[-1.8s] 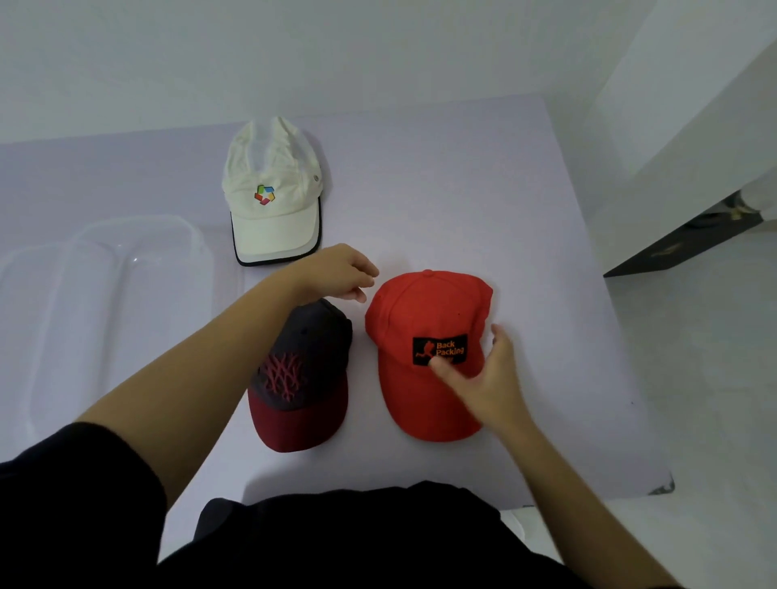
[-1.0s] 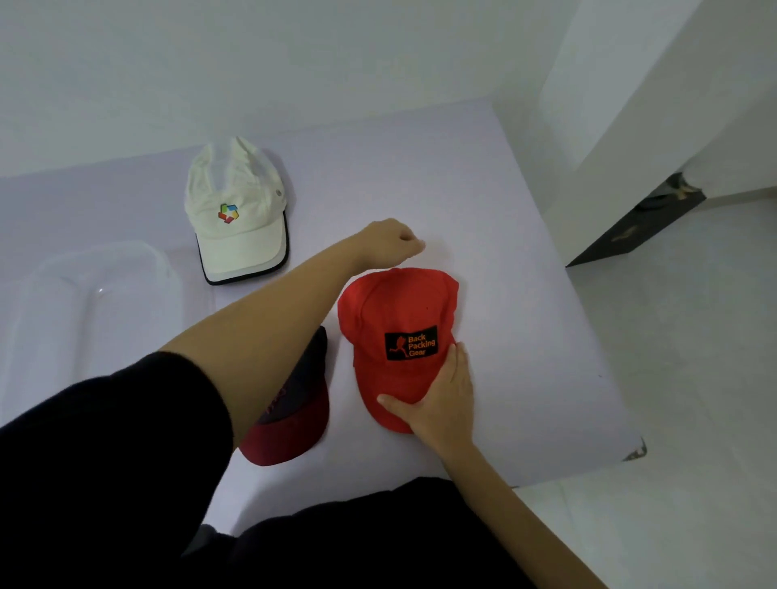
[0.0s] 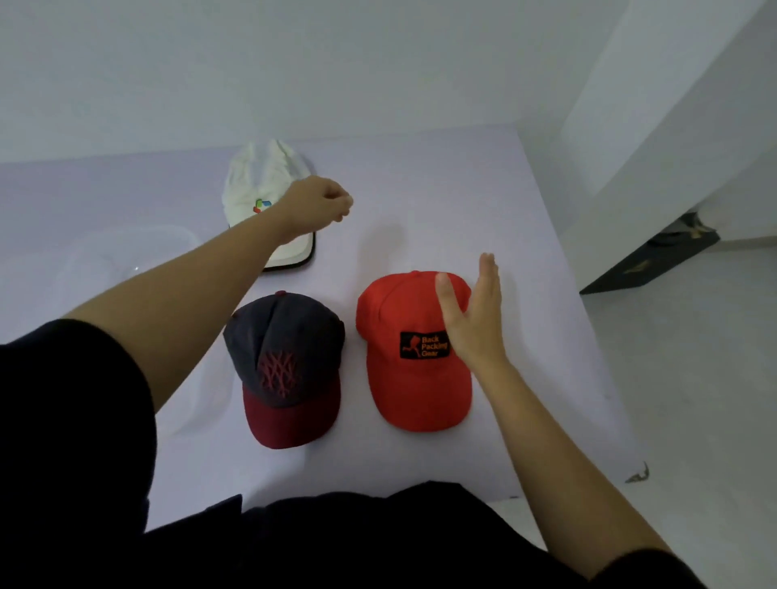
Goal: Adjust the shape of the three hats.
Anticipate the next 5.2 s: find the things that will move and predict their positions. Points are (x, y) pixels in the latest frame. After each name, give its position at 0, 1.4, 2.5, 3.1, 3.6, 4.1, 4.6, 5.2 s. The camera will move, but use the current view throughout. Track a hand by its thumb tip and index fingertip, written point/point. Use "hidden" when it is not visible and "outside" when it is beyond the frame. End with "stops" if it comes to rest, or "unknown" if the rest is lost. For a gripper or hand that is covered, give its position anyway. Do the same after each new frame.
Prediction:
white cap with colorful logo: (265, 200) (273, 198) (293, 86) (305, 93) (316, 121) (331, 156) (326, 172) (332, 218)
left hand: (345, 204)/(347, 211) (273, 246)/(278, 211) (200, 83)/(257, 110) (246, 106)/(280, 109) (203, 53)/(266, 85) (240, 105)/(263, 113) (224, 80)/(297, 88) (179, 114)/(243, 105)
right hand: (430, 271)/(477, 248) (339, 294)/(333, 254) (373, 68)/(338, 88) (374, 93)/(329, 120) (395, 60)/(346, 106) (394, 126)/(357, 154) (404, 144)/(347, 130) (452, 130)/(389, 128)

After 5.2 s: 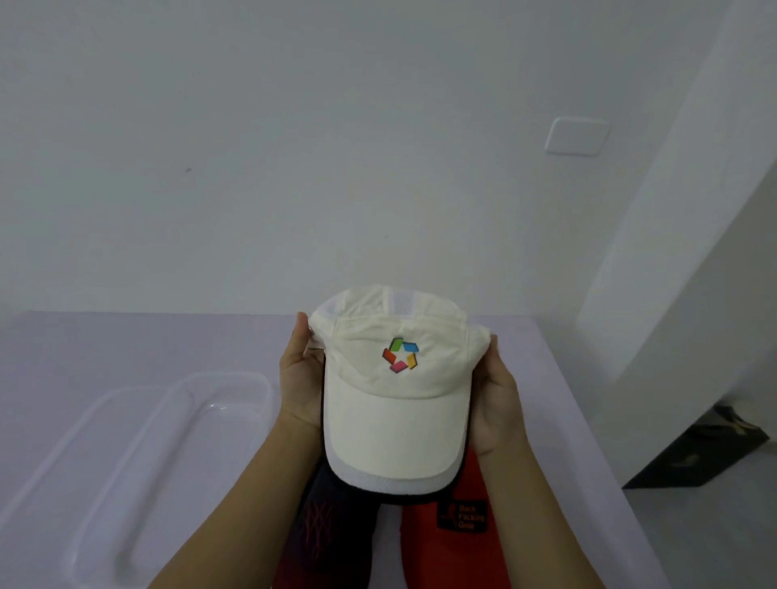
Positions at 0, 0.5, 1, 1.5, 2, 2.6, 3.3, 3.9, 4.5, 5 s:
white cap with colorful logo: (398, 384) (409, 406) (411, 410) (414, 409) (401, 434) (403, 437) (412, 421) (410, 389) (398, 360) (408, 374)
left hand: (316, 313)/(355, 311) (361, 348)/(353, 331) (389, 364)/(384, 370) (401, 364)/(371, 366) (394, 356)/(385, 361) (395, 348)/(381, 366) (406, 345)/(399, 354) (356, 333)/(377, 341) (374, 375)/(377, 363) (368, 362)/(350, 341)
right hand: (485, 332)/(440, 325) (474, 354)/(470, 366) (445, 365)/(461, 374) (456, 349)/(453, 353) (448, 374)/(449, 385) (435, 368)/(438, 387) (498, 373)/(441, 364) (456, 366)/(426, 356) (422, 378)/(406, 363) (426, 393)/(417, 376)

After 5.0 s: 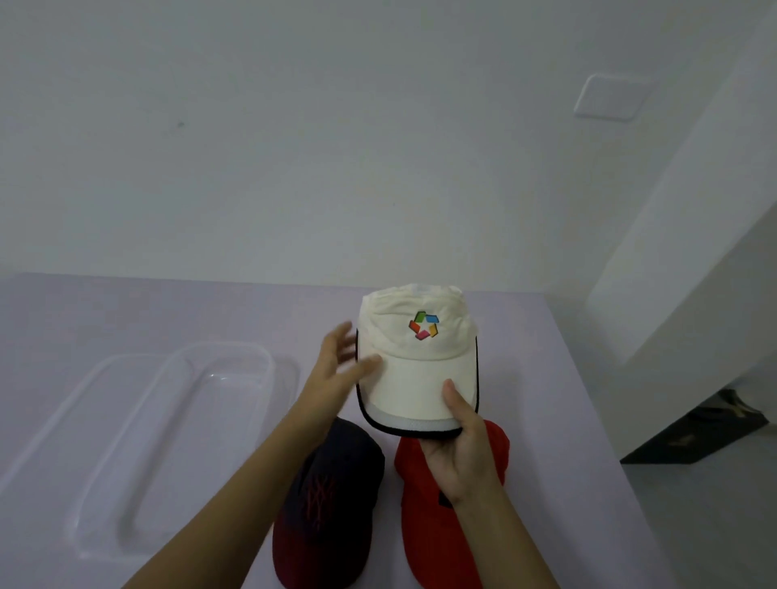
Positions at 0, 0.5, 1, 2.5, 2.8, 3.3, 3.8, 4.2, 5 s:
white cap with colorful logo: (418, 356) (394, 377) (400, 377) (390, 403) (397, 394) (386, 379) (397, 345) (368, 311) (360, 355)
left hand: (375, 342)/(356, 318) (386, 310)/(367, 312) (407, 325)/(400, 323) (432, 327)/(386, 334) (433, 311)/(401, 327) (411, 300)/(381, 323) (318, 292)/(325, 317) (345, 340)/(353, 344) (349, 374)/(339, 379)
right hand: (437, 378)/(426, 358) (417, 402)/(405, 373) (414, 398)/(409, 371) (384, 435)/(389, 393) (396, 419)/(405, 384) (408, 409)/(395, 384) (419, 375)/(407, 351) (380, 333)/(378, 321) (362, 378)/(373, 386)

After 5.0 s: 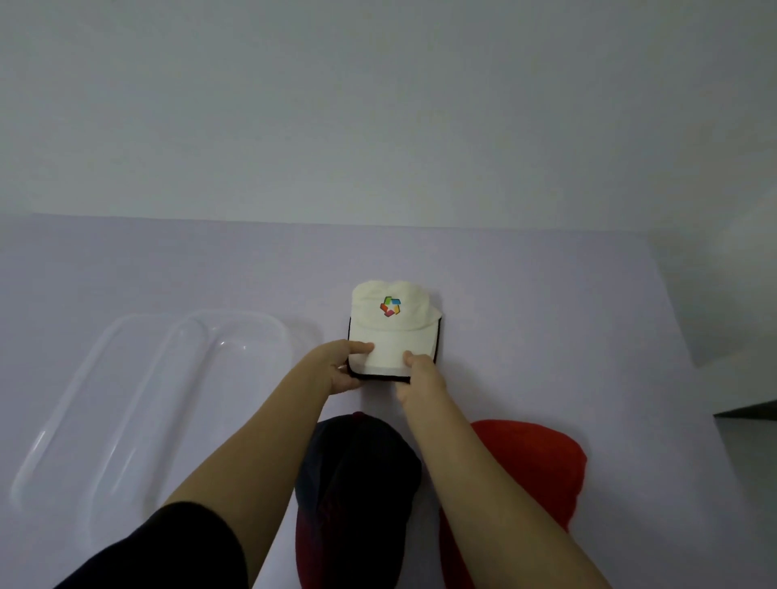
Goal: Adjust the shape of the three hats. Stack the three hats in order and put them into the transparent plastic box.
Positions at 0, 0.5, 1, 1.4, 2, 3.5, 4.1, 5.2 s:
red cap with black patch: (532, 476) (532, 476) (532, 476) (532, 476) (511, 525) (502, 517) stops
navy cap with maroon brim: (354, 504) (354, 504) (354, 504) (354, 504) (354, 504) (350, 514) (343, 546) (112, 477)
left hand: (379, 355)/(367, 355) (378, 344)/(363, 329) (362, 291)/(366, 276) (377, 297)/(372, 277) (468, 436)/(466, 428) (339, 466)/(335, 468) (338, 519)/(338, 500) (103, 441)/(90, 449)
right hand: (395, 358)/(410, 362) (398, 352)/(426, 334) (406, 299)/(412, 274) (409, 327)/(420, 289) (575, 449)/(561, 454) (349, 472)/(355, 454) (347, 470)/(344, 437) (234, 482)/(274, 446)

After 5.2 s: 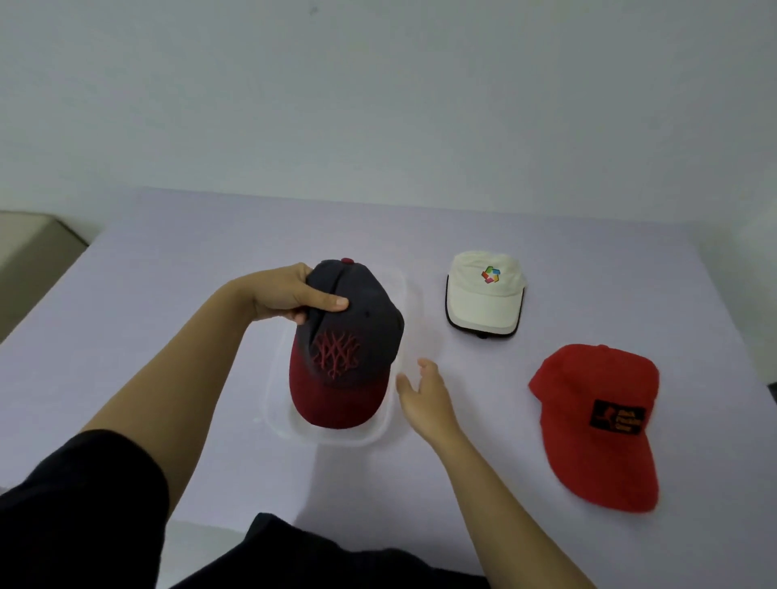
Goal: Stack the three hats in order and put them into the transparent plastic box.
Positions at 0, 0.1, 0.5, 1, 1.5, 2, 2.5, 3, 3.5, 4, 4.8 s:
red cap with black patch: (601, 419) (601, 419) (601, 419) (601, 419) (615, 413) (597, 420) (559, 380) (386, 335) (317, 285) (322, 206) (360, 310)
navy cap with maroon brim: (346, 342) (340, 348) (344, 374) (344, 363) (344, 363) (344, 363) (344, 363) (344, 363) (344, 363) (339, 371) (333, 371)
left hand: (349, 311)/(336, 318) (347, 316)/(340, 323) (352, 339)/(339, 341) (402, 291)/(382, 264) (616, 354)/(576, 337) (622, 382)/(608, 379) (571, 331)/(571, 335) (367, 276)/(391, 279) (291, 233)/(327, 240) (309, 160)/(322, 171) (354, 310)/(354, 325)
right hand: (400, 374)/(419, 356) (393, 378)/(414, 361) (392, 387)/(402, 377) (449, 370)/(465, 355) (615, 406)/(677, 393) (587, 424)/(636, 399) (630, 356)/(642, 333) (425, 265)/(415, 279) (408, 267)/(398, 267) (337, 359)/(360, 306) (330, 367)/(343, 307)

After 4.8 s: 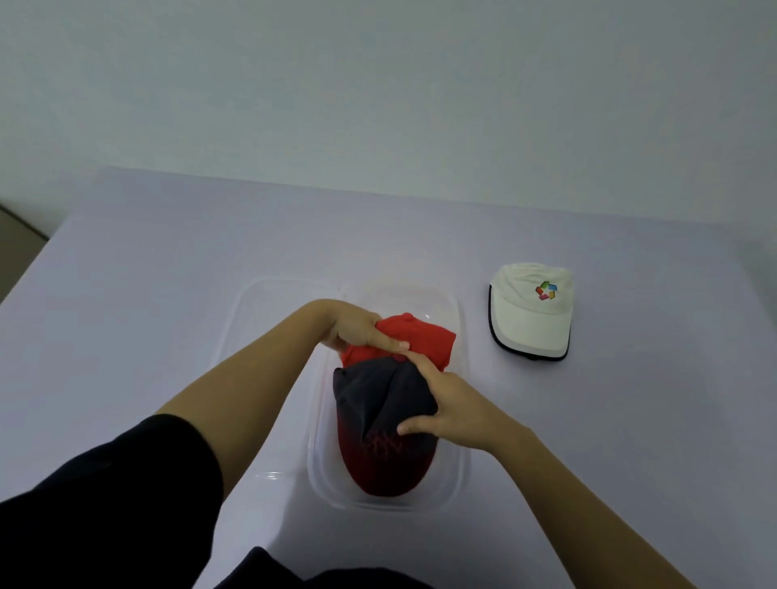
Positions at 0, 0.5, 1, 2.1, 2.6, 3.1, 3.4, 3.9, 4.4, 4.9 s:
red cap with black patch: (407, 341) (403, 331) (399, 334) (420, 344) (420, 344) (420, 344) (420, 344) (420, 344) (380, 351) (382, 364)
white cap with colorful logo: (532, 308) (532, 308) (532, 308) (532, 308) (532, 308) (534, 313) (536, 282) (420, 227) (415, 271) (416, 319)
left hand: (411, 350)/(403, 362) (385, 324)/(385, 310) (366, 353)/(359, 357) (401, 323)/(385, 287) (537, 281)/(516, 250) (546, 291)/(541, 292) (538, 250)/(521, 256) (414, 204)/(402, 205) (399, 271)/(397, 268) (406, 324)/(417, 315)
right hand: (391, 426)/(396, 346) (416, 385)/(426, 365) (417, 372)/(423, 357) (418, 422)/(479, 338) (536, 327)/(593, 295) (520, 346)/(572, 302) (526, 330)/(584, 286) (397, 403)/(428, 321) (392, 438)/(409, 333) (390, 444)/(411, 342)

